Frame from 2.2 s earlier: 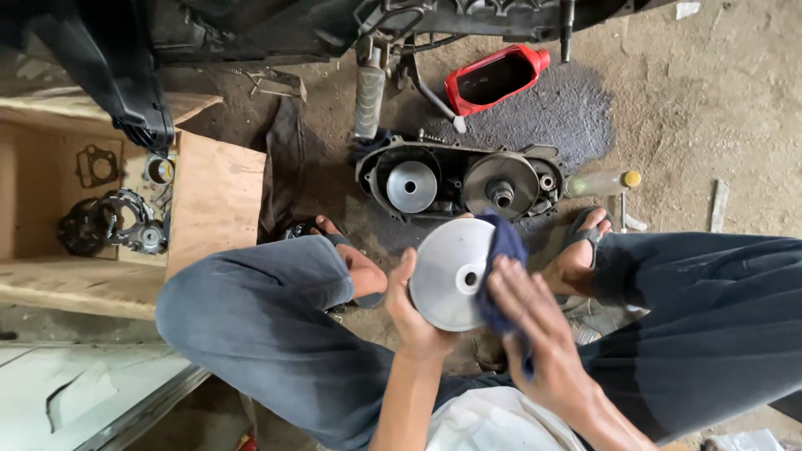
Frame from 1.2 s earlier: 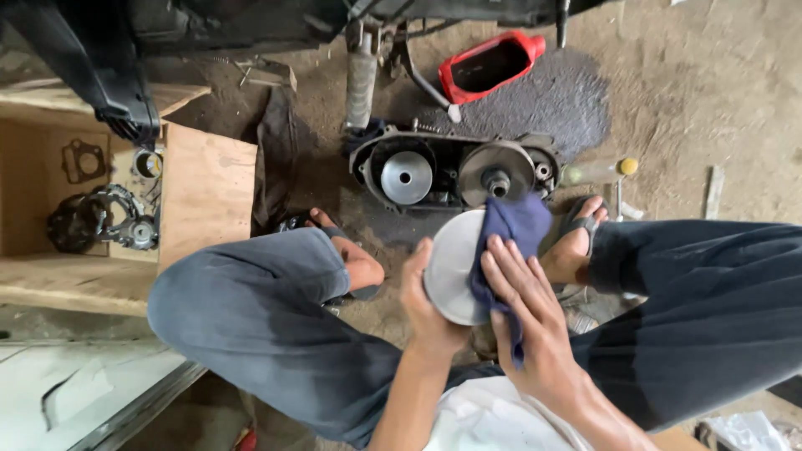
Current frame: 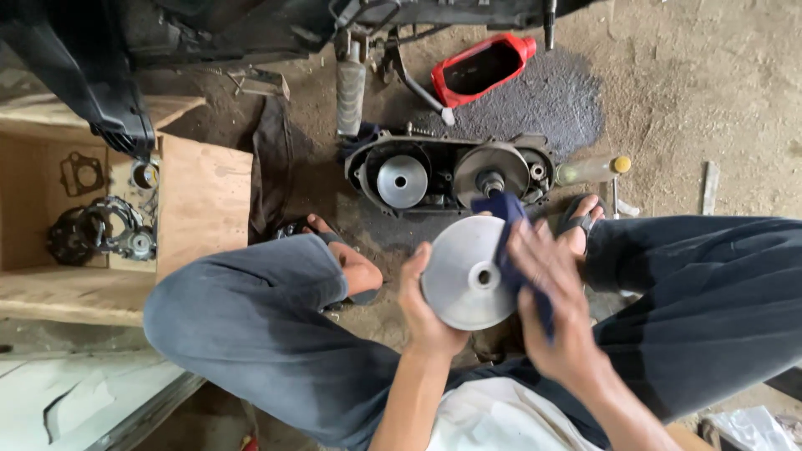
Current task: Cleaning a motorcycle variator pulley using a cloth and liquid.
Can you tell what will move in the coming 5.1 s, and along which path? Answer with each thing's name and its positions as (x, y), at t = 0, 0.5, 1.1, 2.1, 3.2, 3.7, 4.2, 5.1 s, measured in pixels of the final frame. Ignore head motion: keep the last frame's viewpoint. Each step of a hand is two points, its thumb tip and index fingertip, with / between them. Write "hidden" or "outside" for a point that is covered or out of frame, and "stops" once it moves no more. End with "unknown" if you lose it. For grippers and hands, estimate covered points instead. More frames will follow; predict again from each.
silver variator pulley: (472, 273) (467, 267) (459, 266) (459, 262) (459, 276) (461, 276) (472, 284) (479, 285)
dark blue cloth: (515, 251) (504, 268) (498, 257) (532, 255) (488, 254) (484, 253) (491, 247) (482, 239)
left hand: (418, 253)/(454, 235) (413, 251)/(456, 232) (407, 249)/(451, 230) (390, 247)/(426, 233) (416, 250)/(452, 238) (425, 248)/(465, 233) (437, 248)/(465, 238) (438, 245)/(481, 241)
right hand: (520, 296)/(506, 247) (489, 327)/(475, 280) (484, 322)/(469, 277) (541, 299)/(566, 261) (484, 301)/(468, 250) (482, 301)/(468, 248) (480, 290)/(464, 238) (468, 299)/(456, 246)

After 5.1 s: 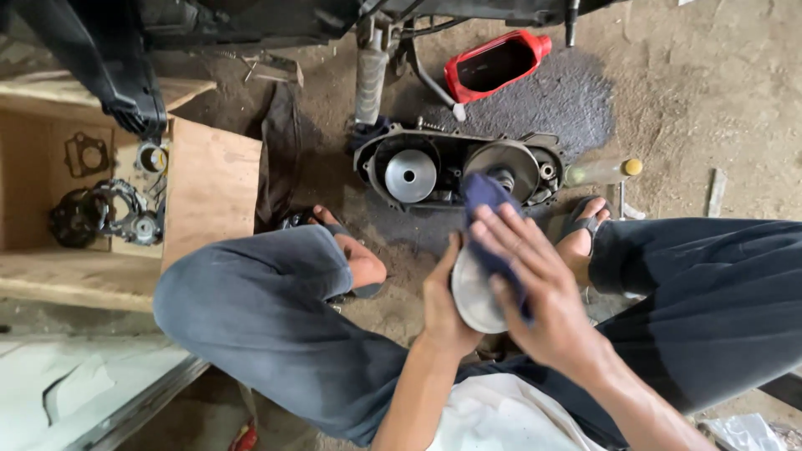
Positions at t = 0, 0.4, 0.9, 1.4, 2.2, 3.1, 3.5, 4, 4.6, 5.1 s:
silver variator pulley: (486, 282) (475, 281) (470, 279) (466, 277) (463, 273) (452, 256) (453, 263) (450, 253) (469, 270) (461, 274)
dark blue cloth: (494, 234) (485, 242) (474, 261) (466, 230) (465, 225) (530, 283) (481, 255) (550, 263) (493, 231) (478, 245)
left hand: (446, 241)/(489, 238) (435, 243)/(473, 231) (429, 245)/(467, 243) (420, 255)/(457, 239) (418, 240)/(451, 235) (397, 227)/(426, 224) (407, 242)/(449, 224) (391, 231)/(443, 210) (423, 240)/(454, 226) (422, 245)/(453, 234)
right hand: (479, 294)/(468, 241) (489, 305)/(466, 255) (477, 340)/(441, 292) (468, 326)/(439, 268) (486, 295)/(450, 244) (533, 304)/(537, 281) (471, 294)/(472, 239) (571, 265)/(547, 248) (482, 274)/(468, 252) (475, 298)/(469, 271)

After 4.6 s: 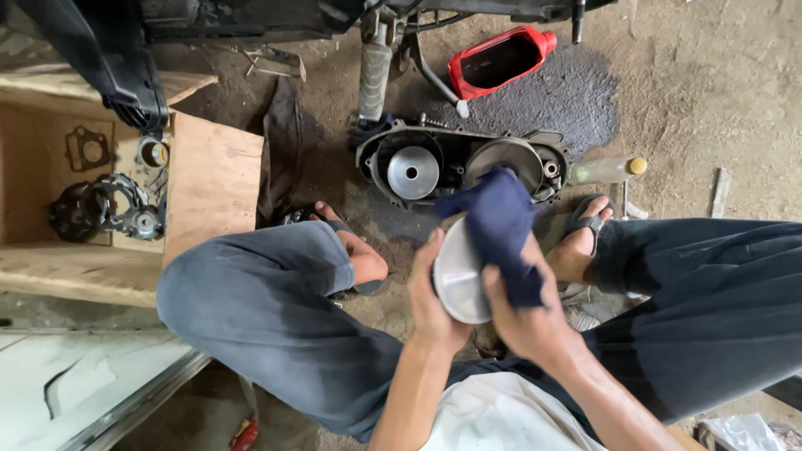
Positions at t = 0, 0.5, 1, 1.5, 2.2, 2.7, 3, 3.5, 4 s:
silver variator pulley: (474, 268) (465, 273) (458, 278) (462, 278) (465, 273) (466, 261) (465, 257) (440, 254) (445, 254)
dark blue cloth: (500, 229) (484, 244) (463, 254) (465, 248) (507, 226) (531, 240) (535, 246) (490, 286) (501, 247)
left hand: (427, 237)/(459, 224) (426, 242)/(458, 232) (466, 283)/(450, 245) (456, 245)/(470, 230) (415, 243)/(461, 225) (402, 248)/(451, 207) (398, 254)/(439, 205) (381, 254)/(408, 216) (385, 261)/(422, 205)
right hand: (487, 273)/(474, 250) (480, 297)/(474, 270) (467, 321)/(453, 295) (470, 321)/(457, 273) (504, 285)/(510, 244) (510, 306)/(508, 284) (512, 307)/(514, 278) (494, 325)/(509, 298) (480, 313)/(487, 263)

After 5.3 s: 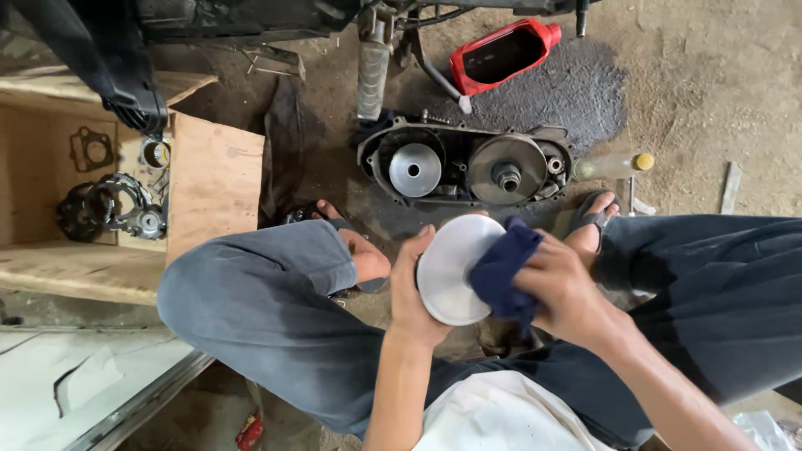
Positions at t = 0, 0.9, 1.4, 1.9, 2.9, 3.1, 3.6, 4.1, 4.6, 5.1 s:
silver variator pulley: (462, 269) (441, 262) (441, 267) (445, 258) (437, 260) (445, 263) (454, 260) (450, 264) (454, 264) (456, 268)
dark blue cloth: (506, 273) (474, 256) (483, 248) (544, 256) (539, 261) (519, 257) (496, 291) (493, 289) (516, 274) (498, 244)
left hand: (430, 218)/(461, 216) (395, 240)/(426, 227) (385, 246)/(422, 223) (374, 246)/(392, 235) (368, 244)/(413, 211) (372, 242)/(430, 192) (386, 245)/(430, 200) (390, 246)/(429, 203) (388, 250)/(434, 210) (408, 231)/(433, 218)
right hand: (510, 299)/(515, 282) (481, 318)/(468, 290) (494, 304)/(483, 285) (545, 311)/(543, 275) (554, 315)/(563, 284) (520, 310)/(514, 268) (469, 361)/(466, 323) (470, 354)/(468, 320) (508, 303)/(504, 245) (501, 267)/(479, 213)

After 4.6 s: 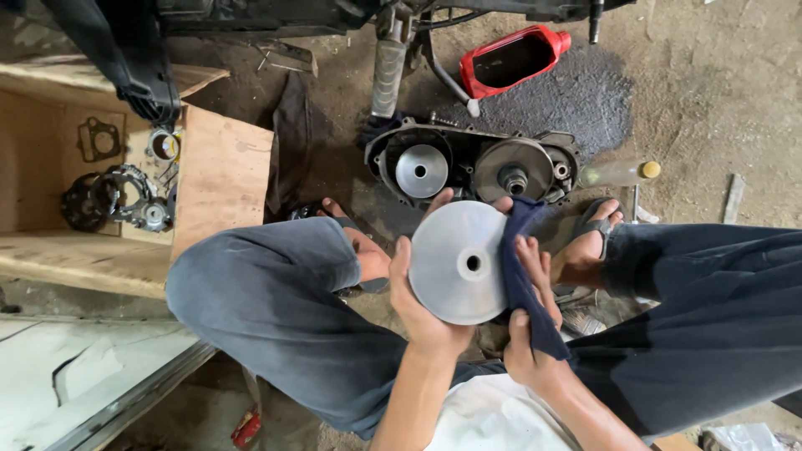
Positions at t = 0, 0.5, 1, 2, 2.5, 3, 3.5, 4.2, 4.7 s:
silver variator pulley: (464, 263) (464, 268) (466, 271) (469, 278) (470, 275) (464, 276) (461, 278) (468, 280) (471, 275)
dark blue cloth: (525, 276) (509, 244) (484, 252) (474, 244) (470, 235) (465, 246) (467, 246) (459, 243) (466, 229)
left hand: (399, 246)/(445, 209) (418, 229)/(443, 217) (440, 223)/(465, 225) (432, 219)/(475, 222) (418, 209)/(474, 212) (406, 215)/(471, 216) (403, 223)/(468, 220) (412, 233)/(467, 219) (419, 227)/(473, 219)
right hand: (516, 303)/(514, 246) (511, 267)/(491, 212) (476, 276)/(450, 234) (478, 262)/(447, 226) (469, 262)/(442, 225) (468, 263)/(439, 223) (462, 284)/(430, 248) (463, 290)/(434, 245) (475, 258)/(450, 216)

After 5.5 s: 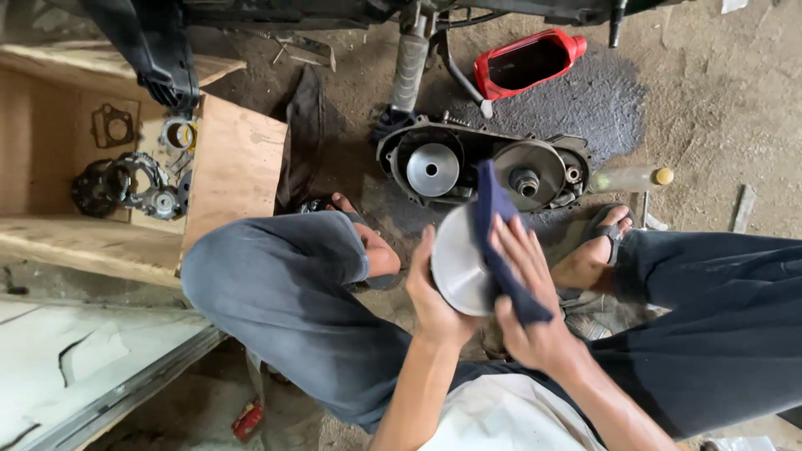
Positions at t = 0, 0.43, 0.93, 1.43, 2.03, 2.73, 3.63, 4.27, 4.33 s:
silver variator pulley: (472, 259) (463, 267) (435, 243) (448, 248) hidden hidden hidden hidden hidden
dark blue cloth: (505, 244) (477, 239) (526, 240) (522, 260) (464, 257) (471, 256) (459, 261) (480, 262) (479, 255)
left hand: (423, 235)/(471, 216) (418, 248)/(451, 235) (378, 223)/(405, 201) (395, 231)/(446, 196) (416, 235)/(464, 206) (443, 262)/(465, 251) (462, 264)/(475, 250) (428, 247)/(455, 230) (426, 248)/(456, 226)
right hand: (496, 295)/(489, 235) (459, 316)/(444, 247) (594, 245)/(596, 213) (515, 315)/(529, 262) (445, 305)/(450, 251) (447, 286)/(429, 226) (455, 218)/(468, 149) (445, 283)/(450, 212) (437, 278)/(441, 210)

